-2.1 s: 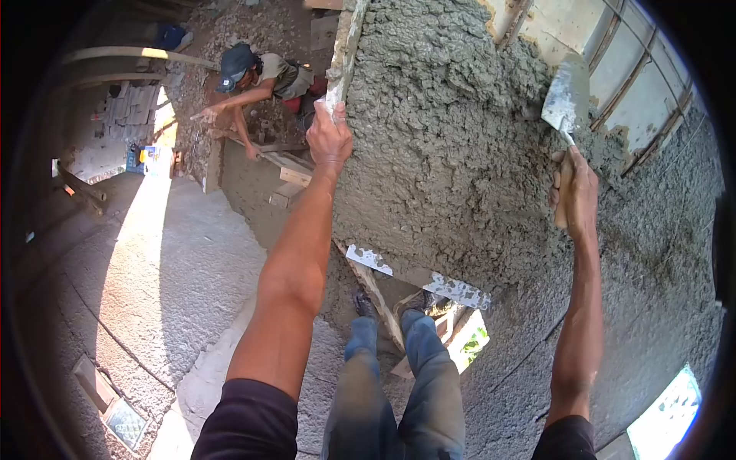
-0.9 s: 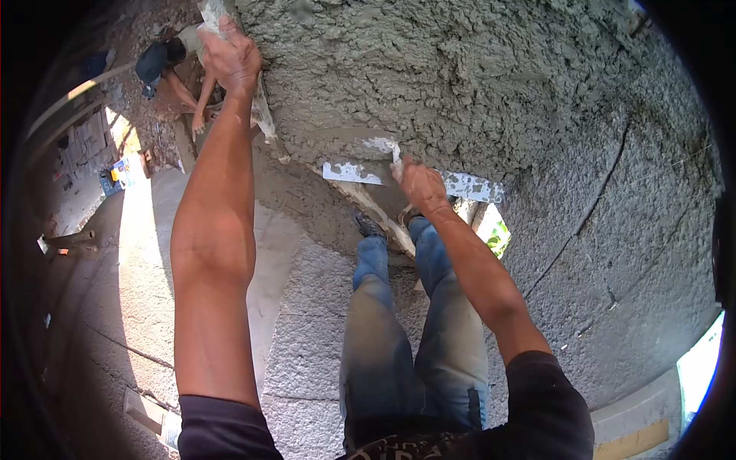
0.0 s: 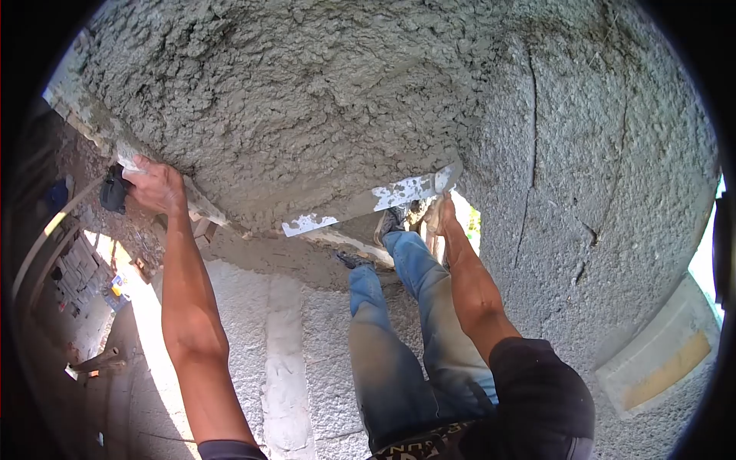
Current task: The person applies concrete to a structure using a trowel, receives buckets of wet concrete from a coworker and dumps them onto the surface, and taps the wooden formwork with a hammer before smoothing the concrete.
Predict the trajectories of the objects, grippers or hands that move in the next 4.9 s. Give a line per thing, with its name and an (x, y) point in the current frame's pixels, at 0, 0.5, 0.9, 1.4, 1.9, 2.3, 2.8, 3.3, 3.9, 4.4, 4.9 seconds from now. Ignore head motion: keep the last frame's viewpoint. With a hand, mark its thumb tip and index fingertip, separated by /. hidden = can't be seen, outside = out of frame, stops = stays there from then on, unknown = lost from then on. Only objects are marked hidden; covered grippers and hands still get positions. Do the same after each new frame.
steel trowel with wooden handle: (445, 186) (394, 185) (370, 183) (333, 98) (448, 135) (398, 57) (263, 166) (406, 158) (435, 180) (444, 184) (333, 214)
right hand: (447, 187)/(431, 199) (402, 192)/(407, 213) (377, 185)/(360, 205) (343, 123)/(363, 127) (444, 141)/(432, 163) (404, 64)/(390, 94) (275, 190)/(294, 188) (400, 180)/(411, 188) (428, 192)/(441, 187) (444, 193)/(458, 193) (331, 221)/(322, 242)

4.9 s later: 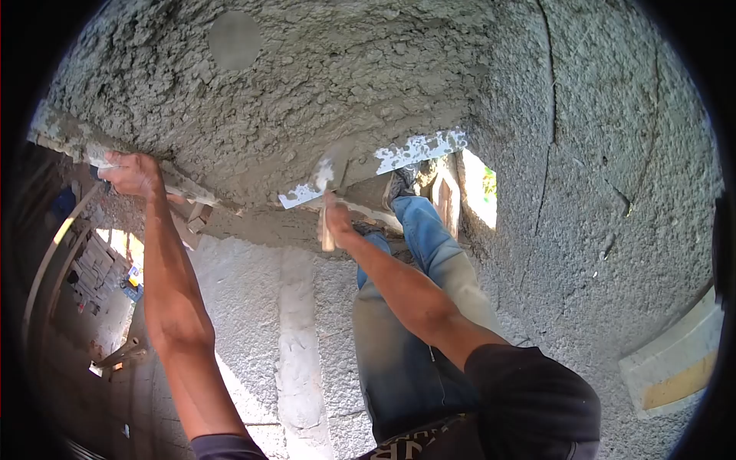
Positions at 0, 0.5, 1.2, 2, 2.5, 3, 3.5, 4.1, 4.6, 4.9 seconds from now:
steel trowel with wooden handle: (329, 182) (467, 138) (270, 202) (254, 200) (192, 134) (328, 118) (227, 28) (318, 148) (490, 113) (465, 204)
right hand: (328, 190)/(319, 213) (462, 146)/(464, 163) (281, 222)/(292, 212) (256, 200)/(278, 198) (207, 164)/(232, 154) (327, 149)/(349, 144) (244, 61)/(276, 57) (331, 168)/(351, 157) (486, 131)/(490, 145) (465, 218)/(475, 219)

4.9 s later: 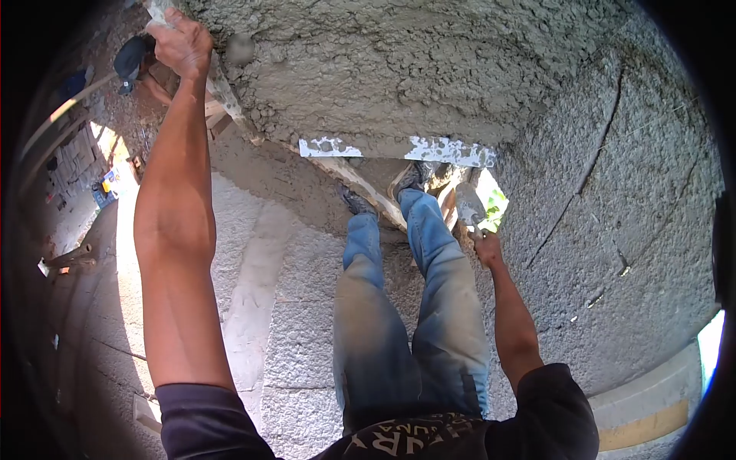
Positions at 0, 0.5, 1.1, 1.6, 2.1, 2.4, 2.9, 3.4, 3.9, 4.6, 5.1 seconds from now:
steel trowel with wooden handle: (473, 219) (479, 215) (523, 241) (498, 168) hidden hidden hidden (520, 205) (491, 165) (479, 149) (479, 149)
left hand: (175, 6)/(163, 25) (173, 26)/(149, 45) (365, 338)/(346, 319) (334, 322)/(333, 318) (300, 280)/(304, 278) (268, 244)/(278, 234) (310, 319)/(311, 314) (365, 356)/(356, 359) (354, 419)/(356, 420) (111, 286)/(126, 280) (126, 121)/(128, 132)
right hand: (469, 231)/(476, 235) (478, 241)/(483, 244) (507, 315)/(509, 316) (511, 260)/(515, 257) (518, 192)/(526, 198) (539, 195)/(545, 203) (555, 281)/(556, 280) (529, 241)/(528, 256) (523, 199)/(533, 192) (390, 8)/outside unknown

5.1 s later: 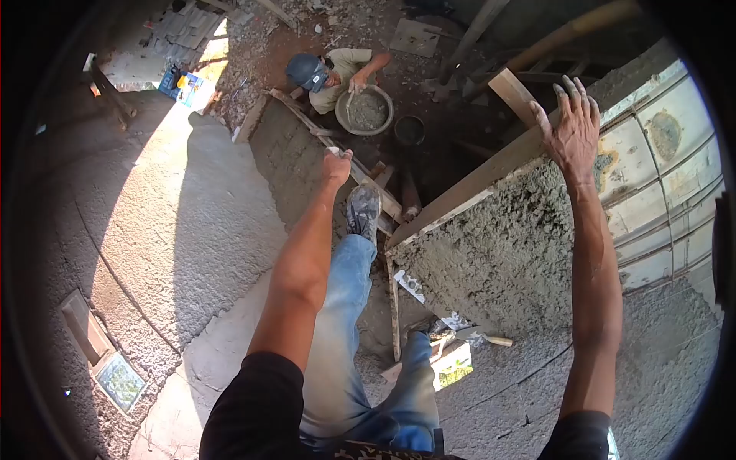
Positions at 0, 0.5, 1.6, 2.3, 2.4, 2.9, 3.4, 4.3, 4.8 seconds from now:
cement-stained red bucket: (365, 110) (367, 133) (396, 356) (637, 354) (667, 344) (705, 302) (618, 403) (259, 115) hidden
left hand: (351, 152)/(335, 152) (360, 112)/(330, 104) outside (670, 341)/(663, 332) (681, 336)/(676, 334) (691, 311)/(687, 305) (619, 407)/(606, 403) (424, 272)/(390, 245) (438, 243)/(411, 221)
right hand: (536, 102)/(558, 84) (531, 103)/(553, 91) (476, 372)/(443, 353) (632, 444)/(625, 427) unknown

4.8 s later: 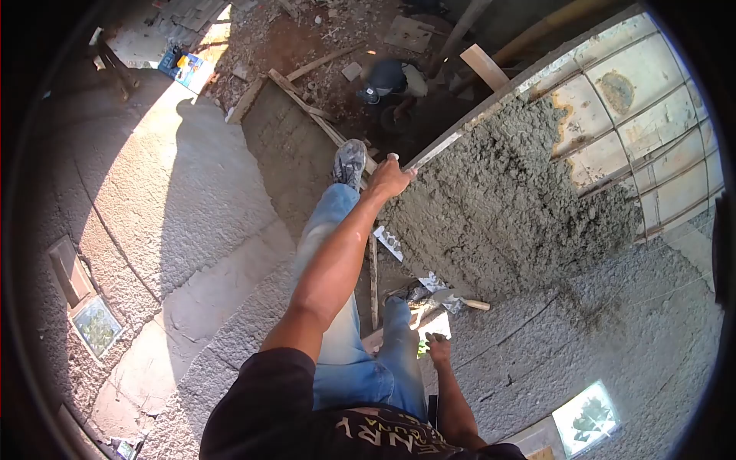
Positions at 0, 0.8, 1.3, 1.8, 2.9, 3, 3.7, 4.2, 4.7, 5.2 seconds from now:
cement-stained red bucket: hidden (385, 99) (386, 101) (499, 227) (675, 366) hidden (638, 270) (377, 141) (456, 93) hidden
left hand: (413, 172)/(391, 157) (388, 119)/(368, 99) (395, 87)/(381, 96) (504, 253)/(456, 265) (658, 301)/(647, 291) (688, 326)/(681, 312) (609, 243)/(595, 229) (403, 92)/(384, 100) (542, 109)/(512, 82) (538, 95)/(518, 83)
right hand: (424, 336)/(430, 334) (419, 329)/(419, 330) (409, 325)/(404, 326) (435, 309)/(421, 308) unknown

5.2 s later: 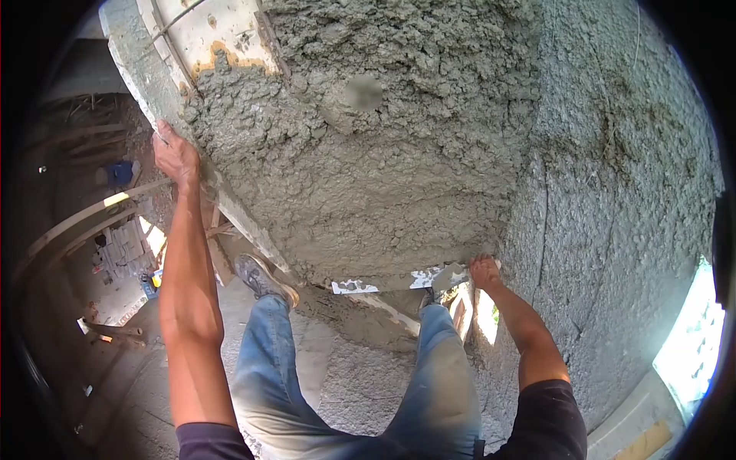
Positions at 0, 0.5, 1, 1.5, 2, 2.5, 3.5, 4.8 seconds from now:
steel trowel with wooden handle: (462, 274) (361, 167) (516, 62) (505, 176) (474, 133) (534, 68) outside (405, 115)
right hand: (474, 273)/(475, 264) (387, 196)/(408, 206) (522, 94)/(516, 119) (498, 209)/(506, 210) (460, 123)/(468, 138) (533, 108)/(538, 119) (352, 32)/(358, 32) (446, 123)/(455, 123)

